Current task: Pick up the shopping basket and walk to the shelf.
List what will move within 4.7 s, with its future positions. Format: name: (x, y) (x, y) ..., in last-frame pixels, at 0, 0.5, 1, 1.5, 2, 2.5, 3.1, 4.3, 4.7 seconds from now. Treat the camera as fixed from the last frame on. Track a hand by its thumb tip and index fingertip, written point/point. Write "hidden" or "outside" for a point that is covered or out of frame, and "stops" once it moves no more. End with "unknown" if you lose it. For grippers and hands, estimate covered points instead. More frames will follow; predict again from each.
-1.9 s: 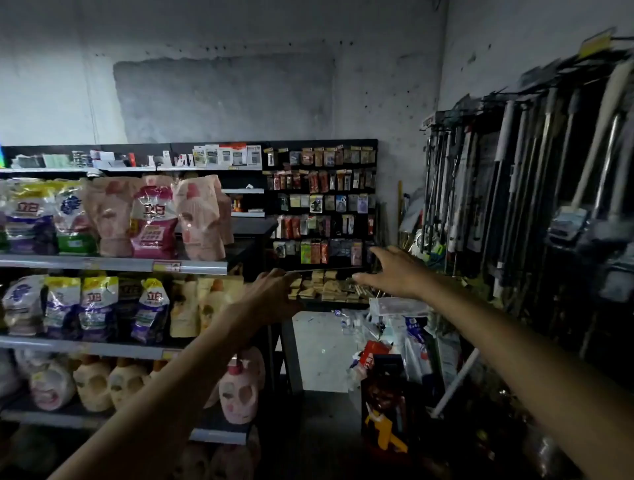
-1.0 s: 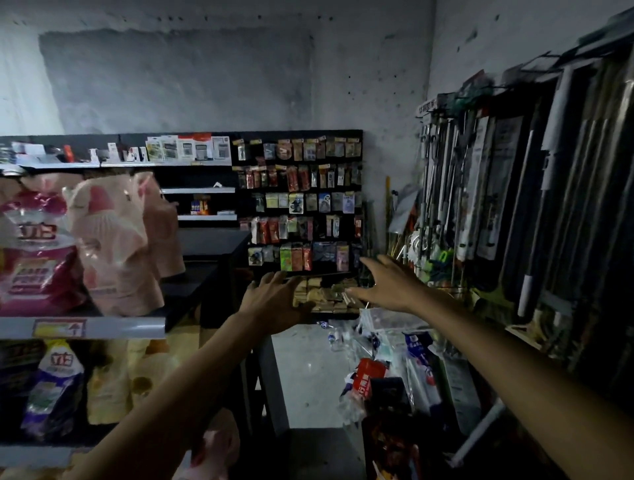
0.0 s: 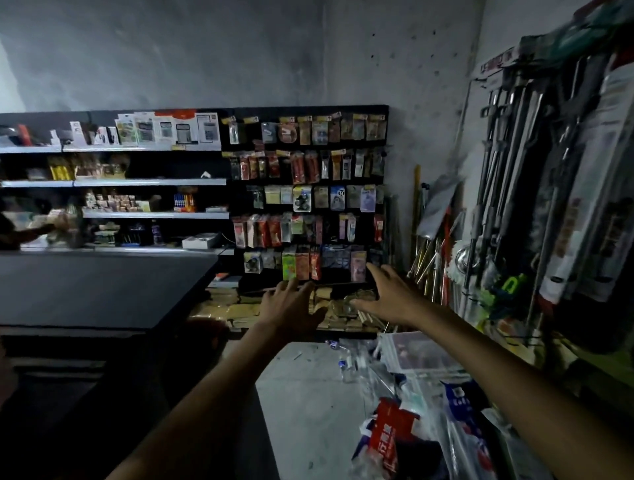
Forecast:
left hand: (326, 309)/(314, 281) (315, 279)/(307, 261) (307, 249)/(300, 232) (259, 243)/(251, 233) (201, 246)/(193, 239) (148, 238)/(135, 234) (91, 245)/(79, 246) (16, 260)/(16, 262) outside
right hand: (349, 301)/(368, 260) (338, 271)/(352, 248) (323, 246)/(327, 232) (273, 238)/(273, 230) (214, 236)/(210, 230) (162, 231)/(154, 226) (108, 237)/(99, 237) (30, 255)/(46, 252) outside

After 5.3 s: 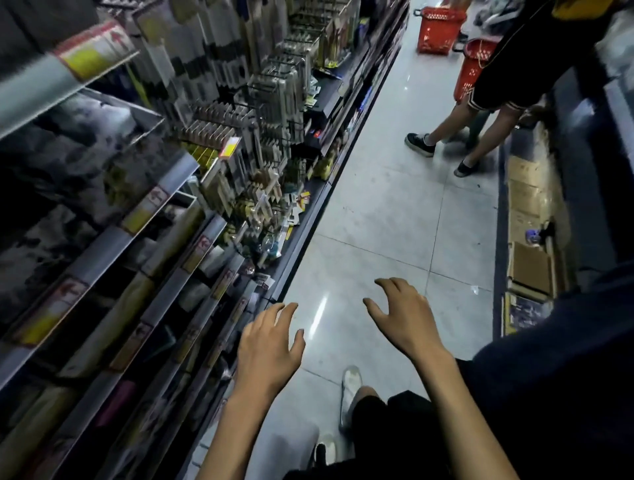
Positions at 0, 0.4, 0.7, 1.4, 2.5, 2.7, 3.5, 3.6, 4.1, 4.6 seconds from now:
left hand: (300, 333)/(294, 307) (324, 214)/(319, 201) (349, 168)/(344, 163) (390, 84)/(388, 89) (423, 10)/(417, 12) (420, 0)/(416, 3) outside outside outside outside
right hand: (369, 299)/(378, 282) (379, 201)/(382, 197) (401, 162)/(403, 171) (422, 96)/(420, 100) (444, 12)/(445, 20) (442, 1)/(444, 9) outside outside outside outside

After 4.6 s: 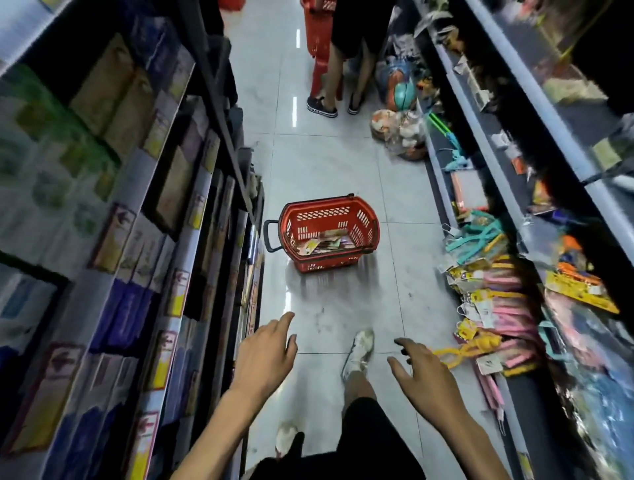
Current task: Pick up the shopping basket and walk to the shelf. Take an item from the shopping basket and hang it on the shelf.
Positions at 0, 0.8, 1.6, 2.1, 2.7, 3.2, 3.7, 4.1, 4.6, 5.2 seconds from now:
red shopping basket: (328, 233) (328, 233) (327, 240) (326, 245) (346, 241) (401, 229) (459, 266) (483, 329) (456, 468) outside
left hand: (294, 335)/(292, 312) (312, 236)/(303, 231) (288, 237)/(272, 226) (289, 236)/(277, 235) (303, 208)/(292, 205) (357, 170)/(363, 138) (444, 188)/(467, 160) (493, 235)/(531, 232) (550, 361)/(591, 397) outside
right hand: (391, 359)/(395, 342) (381, 229)/(382, 228) (360, 229)/(372, 211) (368, 225)/(376, 223) (400, 219)/(407, 223) (473, 236)/(498, 217) (527, 332)/(582, 320) (521, 410)/(571, 450) outside outside

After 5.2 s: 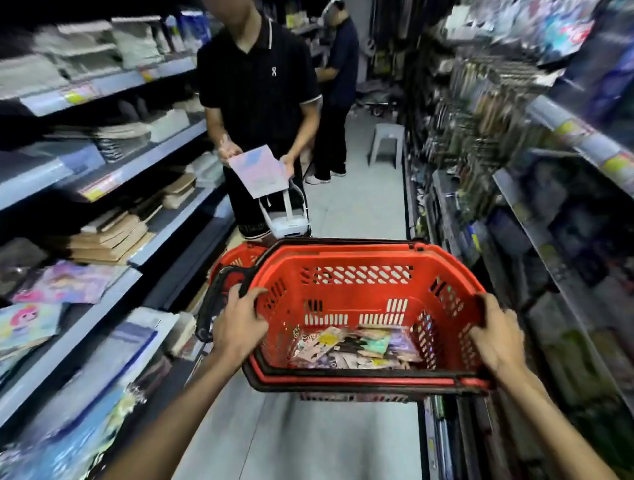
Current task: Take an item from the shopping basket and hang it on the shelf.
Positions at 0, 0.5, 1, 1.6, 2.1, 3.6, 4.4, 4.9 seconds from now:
red shopping basket: (365, 317) (375, 210) (392, 163) (396, 130) (390, 115) (393, 104) (394, 102) (395, 98)
left hand: (258, 321)/(268, 293) (297, 205)/(303, 192) (336, 150)/(341, 142) (352, 120)/(346, 111) (354, 111)/(345, 109) (367, 102)/(362, 102) (369, 101)/(366, 100) (370, 97)/(366, 96)
right hand: (475, 334)/(480, 300) (462, 214)/(470, 197) (464, 166)/(469, 157) (450, 125)/(452, 120) (435, 112)/(438, 105) (424, 102)/(428, 99) (423, 99)/(426, 98) (423, 95)/(426, 94)

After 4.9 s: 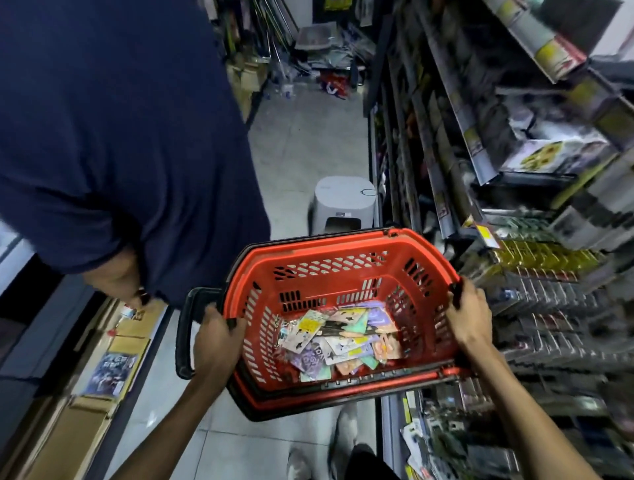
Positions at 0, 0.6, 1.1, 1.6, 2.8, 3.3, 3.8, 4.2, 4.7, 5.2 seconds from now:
red shopping basket: (342, 322) (334, 227) (330, 163) (346, 142) (335, 142) (334, 135) (334, 135) (343, 139) (341, 135) (349, 140)
left hand: (240, 319)/(224, 316) (257, 218)/(238, 214) (266, 133)/(260, 141) (313, 106)/(301, 107) (359, 109)/(364, 104) (377, 119)/(387, 117) (385, 126)/(395, 127) (393, 131)/(406, 134) (381, 120)/(400, 118) (370, 121)/(377, 125)
right hand: (450, 296)/(460, 284) (422, 222)/(429, 212) (398, 168)/(409, 161) (401, 155)/(410, 162) (318, 168)/(311, 173) (292, 147)/(283, 148) (291, 136)/(284, 136) (302, 132)/(294, 134) (302, 132)/(297, 138) (310, 130)/(307, 136)

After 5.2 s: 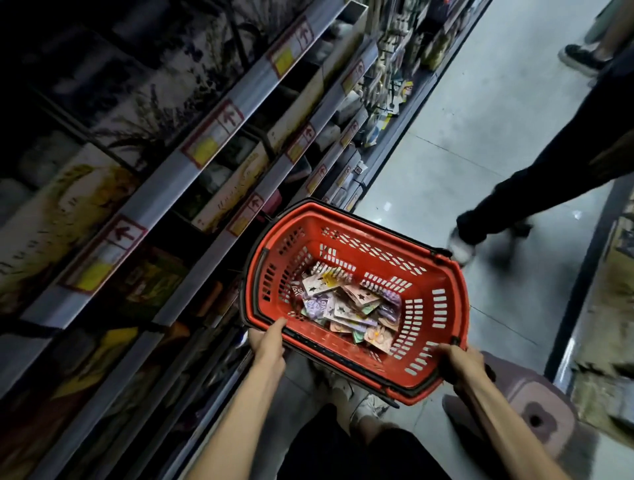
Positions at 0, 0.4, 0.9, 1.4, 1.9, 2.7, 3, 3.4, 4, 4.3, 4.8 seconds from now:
red shopping basket: (355, 300) (331, 287) (326, 285) (325, 285) (332, 289) (325, 288) stops
dark brown accessory packet: hidden hidden hidden hidden hidden hidden hidden (299, 263) (314, 271) (323, 267) (366, 237)
white packet with yellow label: hidden hidden hidden hidden hidden hidden hidden hidden (357, 275) (376, 283) (413, 232)
left hand: (290, 321)/(276, 317) (266, 303)/(252, 305) (266, 297)/(252, 302) (287, 311)/(270, 327) (293, 347)/(289, 342) (325, 294)/(340, 275) (325, 300)/(340, 283) (305, 290)/(323, 277) (306, 273)/(309, 267) (319, 253)/(314, 259) (354, 208)/(373, 212)
right hand: (430, 352)/(438, 344) (401, 328)/(408, 322) (401, 322)/(403, 317) (399, 316)/(416, 308) (412, 336)/(416, 302) (364, 317)/(364, 299) (373, 294)/(373, 279) (365, 290)/(363, 278) (367, 289)/(367, 277) (385, 307)/(386, 287) (383, 264)/(433, 221)

